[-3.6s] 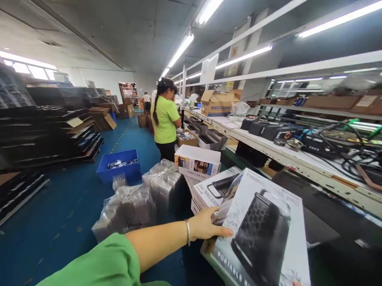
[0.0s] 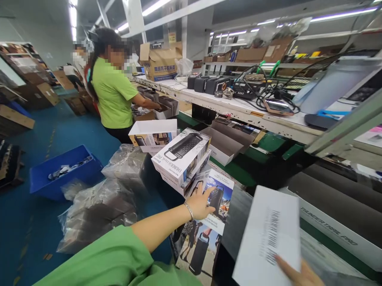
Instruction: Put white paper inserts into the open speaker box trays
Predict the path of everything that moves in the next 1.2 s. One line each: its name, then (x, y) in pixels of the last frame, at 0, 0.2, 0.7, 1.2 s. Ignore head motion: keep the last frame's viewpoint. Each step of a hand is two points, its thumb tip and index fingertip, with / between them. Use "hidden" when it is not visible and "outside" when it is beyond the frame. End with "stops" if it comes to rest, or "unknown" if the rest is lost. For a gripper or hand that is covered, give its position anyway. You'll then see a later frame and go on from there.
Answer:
white speaker box with black speaker picture: hidden hidden (253, 246) (264, 241)
speaker box with colorful photos: (206, 226) (194, 208) (197, 204) (221, 177)
left hand: (215, 211)/(213, 187) (206, 192)/(204, 179) (224, 199)/(218, 173) (245, 182)/(242, 161)

